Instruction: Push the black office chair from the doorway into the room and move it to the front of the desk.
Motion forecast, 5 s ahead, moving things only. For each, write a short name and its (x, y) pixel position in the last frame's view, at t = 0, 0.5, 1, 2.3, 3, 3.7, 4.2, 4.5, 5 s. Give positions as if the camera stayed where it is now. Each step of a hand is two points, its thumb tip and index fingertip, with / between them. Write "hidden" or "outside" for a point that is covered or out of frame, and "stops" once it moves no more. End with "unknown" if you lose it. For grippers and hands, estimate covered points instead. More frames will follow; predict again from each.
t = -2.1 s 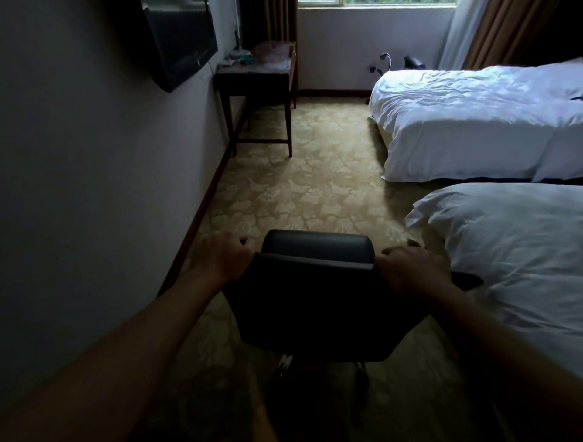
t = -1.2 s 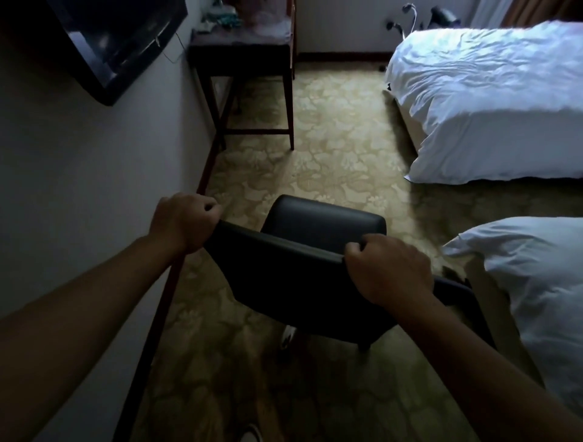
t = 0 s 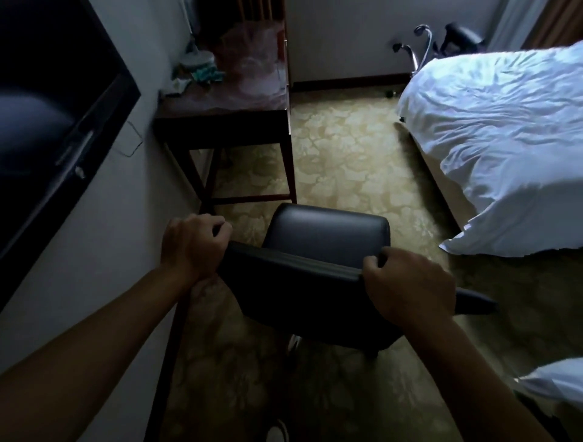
black office chair: (321, 281) (321, 173) (399, 120) (440, 34) (416, 11) outside outside outside (320, 6)
left hand: (225, 225)/(224, 242) (275, 133)/(269, 149) (364, 99)/(354, 117) (449, 21)/(444, 42) (425, 10)/(425, 22) (401, 4)/(403, 13) (376, 5)/(380, 11) (351, 9)/(355, 15) (305, 19)/(309, 27)
right hand: (373, 256)/(385, 278) (385, 154)/(389, 170) (455, 84)/(457, 97) (454, 5)/(451, 17) outside outside outside outside outside/(302, 6)

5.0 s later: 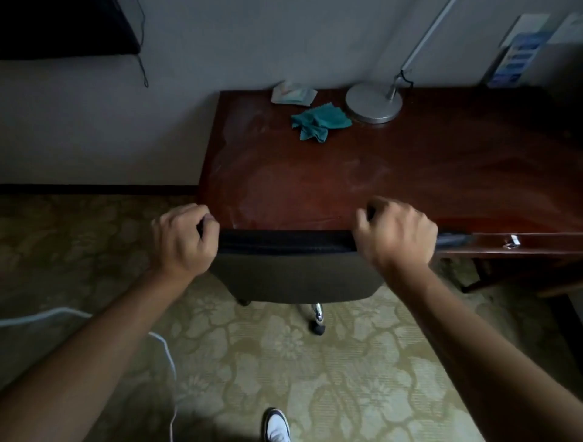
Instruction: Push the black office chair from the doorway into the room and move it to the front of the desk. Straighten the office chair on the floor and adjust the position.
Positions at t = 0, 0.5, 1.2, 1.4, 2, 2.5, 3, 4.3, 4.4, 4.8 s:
black office chair: (301, 269) (288, 285) (313, 357) (385, 382) hidden hidden hidden hidden hidden hidden
left hand: (206, 219)/(202, 235) (208, 224)/(201, 239) (405, 266)/(396, 284) outside unknown
right hand: (363, 211)/(371, 227) (366, 219)/(373, 238) (525, 300)/(497, 286) outside unknown

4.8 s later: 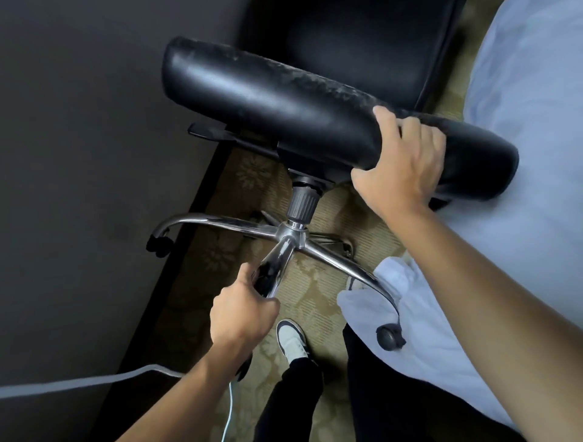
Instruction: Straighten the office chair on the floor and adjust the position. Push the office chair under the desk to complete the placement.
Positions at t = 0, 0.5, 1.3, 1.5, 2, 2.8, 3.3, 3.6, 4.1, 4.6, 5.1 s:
black office chair with worn seat: (328, 123) (300, 181) (270, 286) (266, 312) (249, 346) outside hidden hidden hidden hidden hidden
left hand: (269, 300)/(260, 271) (243, 367)/(229, 330) (213, 431)/(184, 391) outside/(174, 405) outside/(153, 431) outside unknown
right hand: (364, 167)/(383, 113) (327, 268)/(337, 218) (282, 415)/(295, 381) outside/(284, 405) outside outside unknown

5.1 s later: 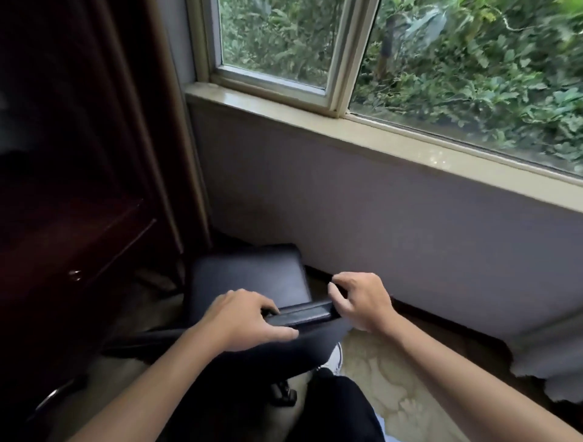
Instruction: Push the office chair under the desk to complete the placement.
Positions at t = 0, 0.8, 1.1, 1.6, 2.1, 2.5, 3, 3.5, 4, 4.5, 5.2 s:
black office chair with worn seat: (260, 319) (348, 265) (355, 254) (349, 238) (353, 214) (349, 204) (304, 207) (258, 230) (213, 278) (180, 276) (115, 249)
left hand: (300, 331)/(283, 308) (329, 281)/(320, 296) (343, 268)/(341, 274) (357, 238)/(358, 247) (360, 226)/(369, 240) (347, 216)/(363, 220) (284, 228)/(300, 237) (215, 263)/(234, 274) (156, 309)/(165, 331) (100, 303)/(110, 323) (14, 256)/(21, 274)
right hand: (332, 283)/(350, 294) (370, 223)/(381, 227) (366, 207)/(373, 212) (349, 181)/(356, 181) (334, 167)/(338, 169) (318, 163)/(320, 164) (277, 164)/(283, 165) (241, 178)/(254, 178) (235, 232)/(239, 228) (190, 214)/(200, 219) (114, 179)/(130, 185)

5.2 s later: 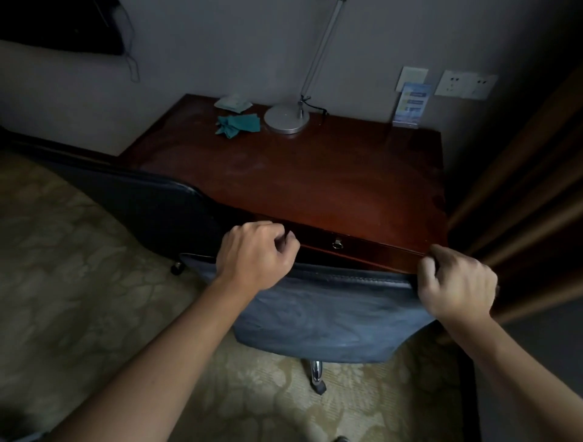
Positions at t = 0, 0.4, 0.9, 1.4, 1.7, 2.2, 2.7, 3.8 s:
black office chair with worn seat: (328, 312) (333, 346) (291, 416) (289, 344) (290, 309) (286, 276) (308, 271) (337, 242)
left hand: (288, 233)/(267, 253) (274, 283)/(256, 303) (254, 360)/(226, 377) (263, 250)/(238, 268) (268, 222)/(250, 240) (264, 179)/(254, 199) (290, 198)/(279, 217) (312, 175)/(300, 189)
right hand: (432, 256)/(437, 277) (422, 318)/(430, 342) (417, 424)/outside (407, 311)/(407, 336) (415, 277)/(415, 304) (405, 238)/(401, 265) (440, 227)/(438, 254) (437, 204)/(436, 222)

